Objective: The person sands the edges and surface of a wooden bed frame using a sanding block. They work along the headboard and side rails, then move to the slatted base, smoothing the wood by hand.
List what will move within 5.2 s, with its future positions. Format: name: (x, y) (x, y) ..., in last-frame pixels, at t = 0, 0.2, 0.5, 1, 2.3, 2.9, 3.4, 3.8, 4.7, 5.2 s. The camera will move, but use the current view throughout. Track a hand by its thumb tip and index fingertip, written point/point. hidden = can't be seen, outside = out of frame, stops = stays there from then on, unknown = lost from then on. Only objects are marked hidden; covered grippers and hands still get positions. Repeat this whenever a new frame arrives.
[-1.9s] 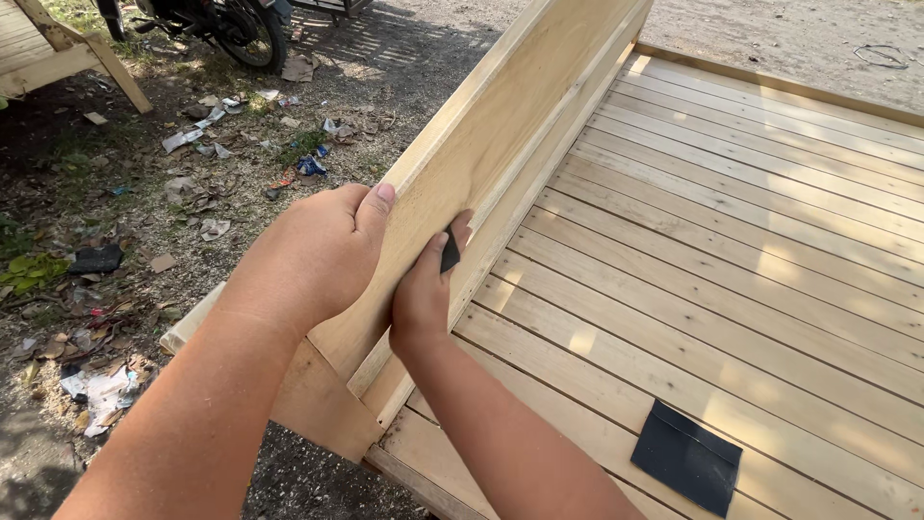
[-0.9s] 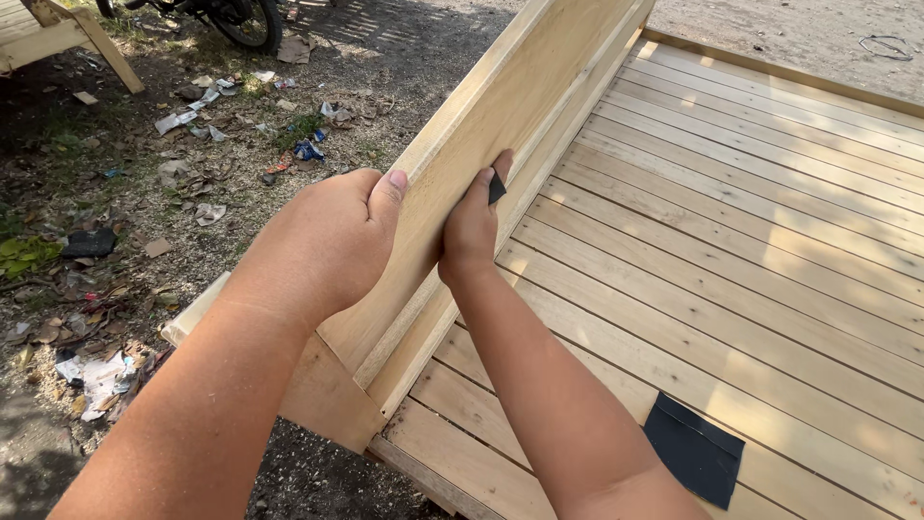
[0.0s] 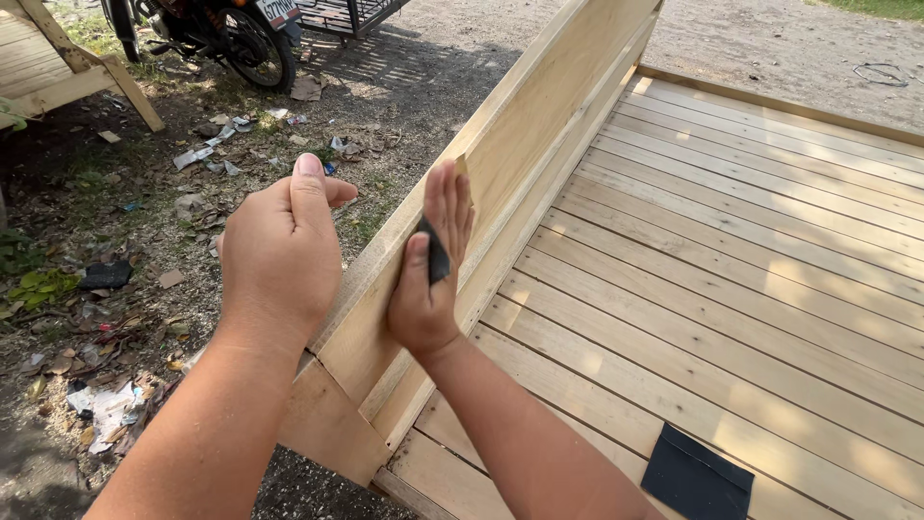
folded black sandpaper with tan backing: (439, 238) (462, 196) (464, 203) (461, 209) (418, 277) (396, 326) (372, 334) (453, 206) (320, 322) (372, 267)
left hand: (308, 160)/(346, 197) (303, 155)/(342, 191) (299, 160)/(332, 190) (312, 165)/(340, 193) (371, 196)/(364, 252) (374, 196)/(372, 253) (295, 150)/(338, 179) (276, 157)/(314, 176) (260, 263)/(289, 296) (267, 297)/(274, 242)
right hand: (422, 240)/(437, 182) (447, 186)/(470, 127) (450, 198)/(466, 144) (450, 204)/(469, 150) (400, 283)/(429, 221) (376, 335)/(404, 268) (352, 338)/(382, 265) (432, 204)/(462, 145) (334, 392)/(316, 354) (379, 322)/(358, 277)

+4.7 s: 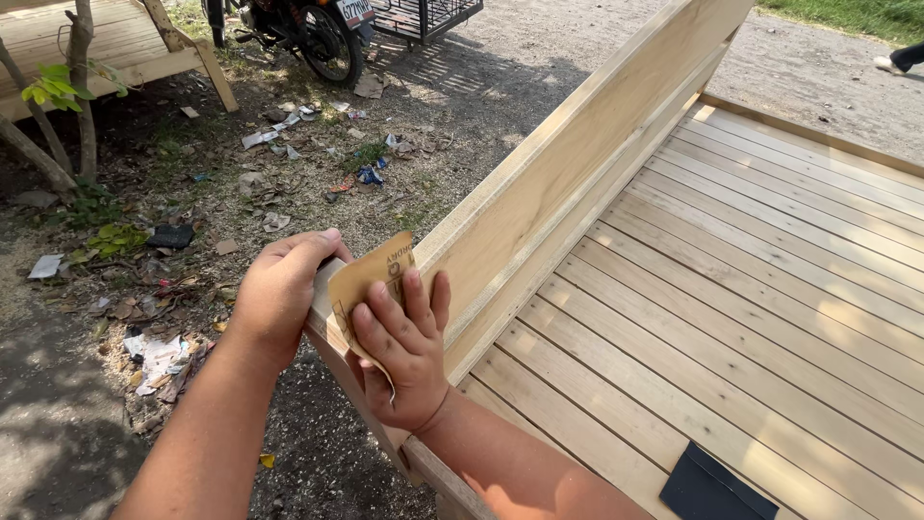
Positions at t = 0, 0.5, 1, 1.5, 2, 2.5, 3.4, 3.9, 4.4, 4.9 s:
folded black sandpaper with tan backing: (371, 295) (427, 249) (458, 285) (467, 227) (564, 147) (414, 289) (445, 254) (577, 109) (421, 244) (593, 82)
left hand: (329, 233)/(349, 266) (336, 261)/(347, 214) (425, 299)/(441, 266) (484, 252)/(506, 206) (587, 172)/(593, 140) (441, 312)/(457, 262) (454, 275)/(465, 231) (583, 129)/(584, 99) (446, 276)/(446, 240) (598, 112)/(598, 82)
right hand: (374, 362)/(365, 322) (426, 301)/(415, 256) (488, 305)/(503, 265) (579, 326)/(600, 298) (573, 350)/(595, 319) (582, 336)/(604, 306) (581, 339)/(602, 309) (577, 342)/(599, 310) stops

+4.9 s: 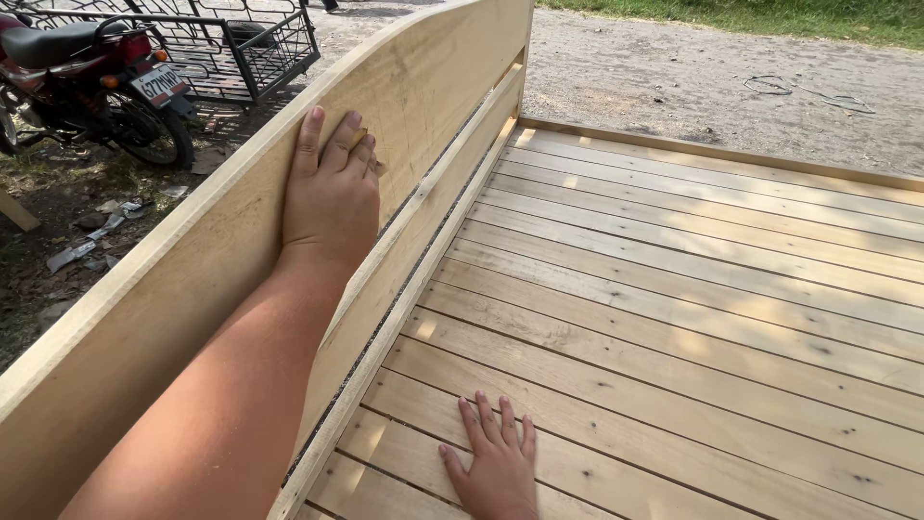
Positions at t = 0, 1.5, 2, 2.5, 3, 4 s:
folded black sandpaper with tan backing: (351, 152) (284, 333) (344, 320) (437, 364) (275, 320) (176, 396)
left hand: (368, 186)/(361, 149) (297, 357)/(295, 312) (363, 335)/(364, 321) (377, 326)/(351, 337) (271, 199)/(296, 200) (245, 178)/(289, 211)
right hand: (444, 447)/(465, 396) (456, 436)/(474, 388) (441, 427)/(471, 379) (438, 389)/(460, 339) (257, 322)/(285, 256) (153, 444)/(144, 359)

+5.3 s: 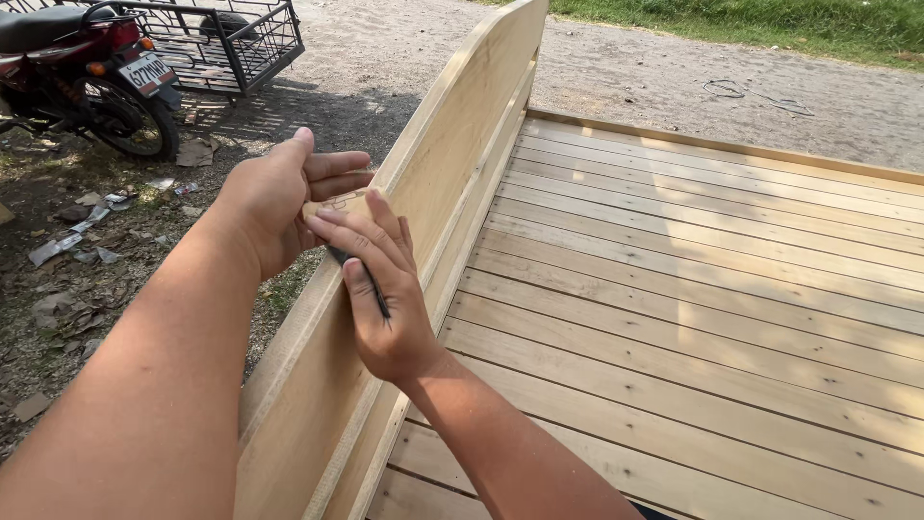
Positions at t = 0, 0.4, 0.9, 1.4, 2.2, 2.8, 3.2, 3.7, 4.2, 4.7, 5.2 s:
folded black sandpaper with tan backing: (351, 237) (445, 88) (409, 210) (402, 270) (440, 175) (421, 225) (453, 133) (445, 120) (430, 150) (400, 214) (344, 323)
left hand: (300, 136)/(361, 162) (387, 164)/(387, 173) (304, 153)/(313, 184) (391, 199)/(357, 191) (384, 196)/(349, 196) (384, 199)/(349, 199) (389, 194)/(354, 197) (380, 163)/(366, 201) (368, 146)/(363, 188) (299, 123)/(349, 167) (277, 124)/(325, 161)
right hand: (357, 258)/(316, 224) (433, 60)/(403, 44) (404, 216)/(408, 172) (394, 284)/(398, 240) (433, 191)/(436, 158) (416, 251)/(419, 208) (452, 137)/(454, 107) (441, 143)/(445, 109) (424, 166)/(426, 128) (397, 238)/(397, 196) (343, 363)/(330, 318)

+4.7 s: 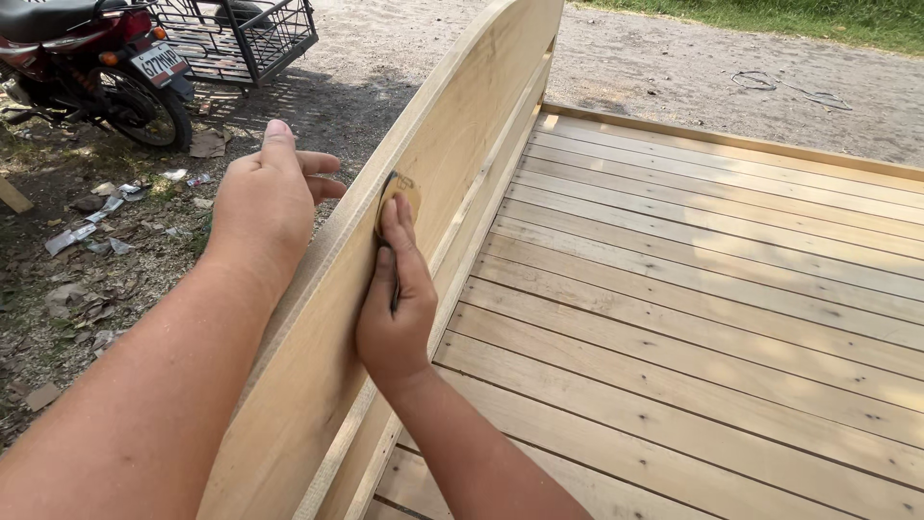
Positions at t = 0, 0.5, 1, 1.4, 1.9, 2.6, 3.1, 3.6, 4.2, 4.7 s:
folded black sandpaper with tan backing: (393, 224) (328, 345) (339, 347) (451, 186) (416, 238) (455, 192) (415, 261) (363, 317) (331, 334) (282, 443)
left hand: (281, 123)/(340, 170) (259, 124)/(315, 163) (390, 172)/(384, 190) (397, 167)/(385, 185) (379, 159)/(371, 184) (364, 153)/(362, 189) (358, 154)/(360, 187) (347, 150)/(354, 183) (336, 186)/(364, 232) outside
right hand: (389, 251)/(390, 205) (327, 389)/(311, 341) (334, 404)/(327, 340) (442, 198)/(445, 166) (406, 268)/(420, 226) (448, 206)/(454, 179) (408, 290)/(420, 249) (344, 372)/(358, 304) (307, 409)/(313, 338) outside/(266, 431)

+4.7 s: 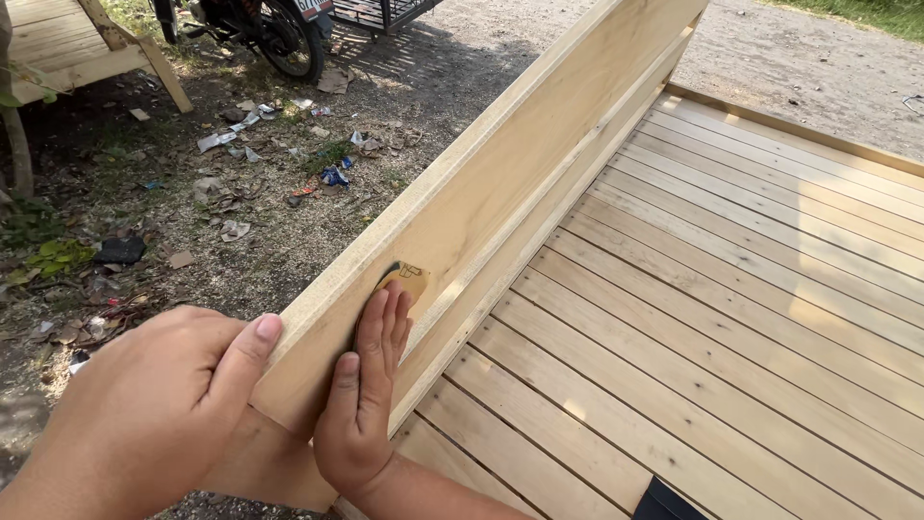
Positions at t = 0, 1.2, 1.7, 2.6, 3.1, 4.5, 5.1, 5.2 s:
folded black sandpaper with tan backing: (390, 300) (436, 307) (457, 234) (474, 241) (449, 282) (561, 141) (556, 101) (516, 150)
left hand: (281, 313)/(254, 372) (384, 296)/(370, 338) (351, 272)/(355, 322) (334, 263)/(323, 318) (333, 267)/(316, 321) (557, 52)/(537, 76) (548, 47)/(538, 75) (547, 45)/(537, 77)
right hand: (354, 351)/(380, 287) (413, 344)/(455, 282) (446, 262)/(476, 198) (457, 279)/(485, 231) (428, 326)/(457, 280) (560, 146)/(572, 127) (545, 128)/(568, 85) (496, 180)/(523, 130)

